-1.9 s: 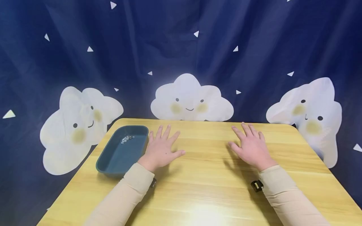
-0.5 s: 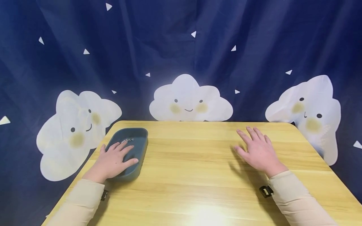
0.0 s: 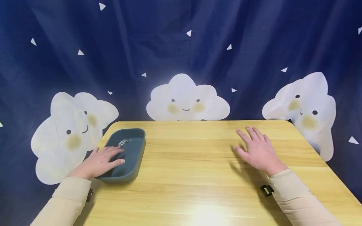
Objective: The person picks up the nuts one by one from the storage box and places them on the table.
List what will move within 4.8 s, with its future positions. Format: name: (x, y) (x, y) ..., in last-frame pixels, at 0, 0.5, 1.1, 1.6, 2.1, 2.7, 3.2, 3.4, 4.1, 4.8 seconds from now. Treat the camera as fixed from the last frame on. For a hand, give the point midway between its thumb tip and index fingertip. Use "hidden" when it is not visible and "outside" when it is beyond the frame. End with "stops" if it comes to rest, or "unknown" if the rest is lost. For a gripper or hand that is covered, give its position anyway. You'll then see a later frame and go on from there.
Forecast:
dark teal plastic storage box: (122, 155) (123, 155) (134, 154) (151, 155) (168, 156) (185, 162) (193, 163) (196, 164) stops
left hand: (122, 156) (121, 155) (129, 161) (141, 171) (151, 183) (166, 191) (175, 192) (178, 192) stops
right hand: (236, 139) (236, 140) (235, 140) (234, 140) (233, 140) (229, 141) (217, 141) (210, 141) (184, 146) (183, 158)

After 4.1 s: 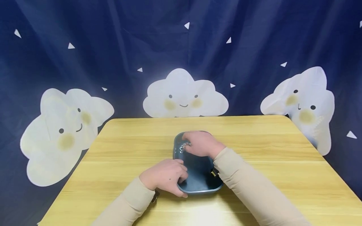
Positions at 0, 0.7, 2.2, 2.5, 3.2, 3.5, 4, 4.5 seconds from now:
small silver metal nut: hidden hidden hidden hidden (195, 142) (204, 138) (217, 135) (224, 138)
right hand: (183, 144) (182, 156) (189, 160) (188, 158) (194, 143) (203, 138) (218, 134) (224, 138)

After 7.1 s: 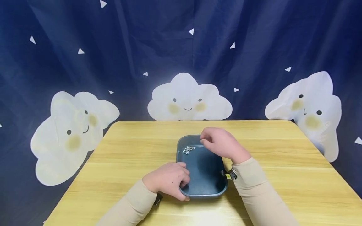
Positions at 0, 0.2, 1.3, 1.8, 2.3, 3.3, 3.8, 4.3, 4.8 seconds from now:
small silver metal nut: hidden hidden hidden hidden hidden hidden (191, 158) (195, 152) (208, 146)
right hand: (200, 142) (195, 145) (185, 155) (187, 158) (190, 162) (193, 165) (193, 158) (197, 152) (209, 147)

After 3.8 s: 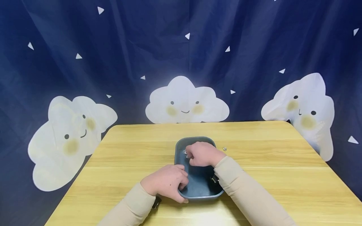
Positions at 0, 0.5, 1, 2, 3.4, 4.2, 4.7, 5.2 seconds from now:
small silver metal nut: (189, 159) (193, 154) (205, 148) (224, 142) (228, 149) hidden hidden hidden
right hand: (191, 160) (195, 154) (206, 149) (226, 142) (229, 149) (227, 146) (223, 144) (214, 146)

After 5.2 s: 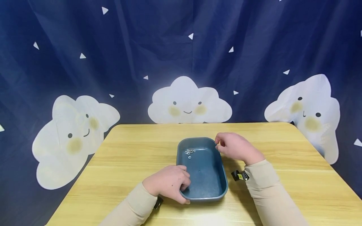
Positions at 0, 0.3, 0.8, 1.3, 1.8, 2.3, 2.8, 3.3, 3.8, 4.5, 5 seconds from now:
small silver metal nut: (189, 157) (189, 157) (189, 157) (189, 157) (189, 157) (191, 160) (193, 163) (195, 166) (195, 166) (193, 160) (199, 152)
right hand: (217, 147) (209, 150) (198, 152) (189, 155) (189, 158) (190, 162) (192, 166) (196, 168) (197, 168) (193, 160) (200, 152)

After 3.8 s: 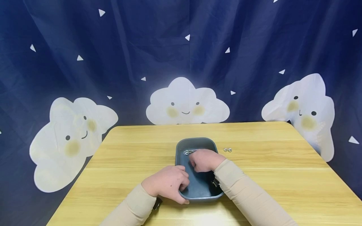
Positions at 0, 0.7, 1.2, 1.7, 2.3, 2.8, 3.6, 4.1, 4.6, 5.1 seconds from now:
small silver metal nut: (193, 166) (191, 160) (197, 152) (219, 144) (231, 147) (233, 149) (233, 150) hidden hidden hidden
right hand: (195, 167) (191, 160) (198, 152) (220, 145) (233, 148) (234, 150) (233, 149) (224, 146) (213, 149) (207, 149)

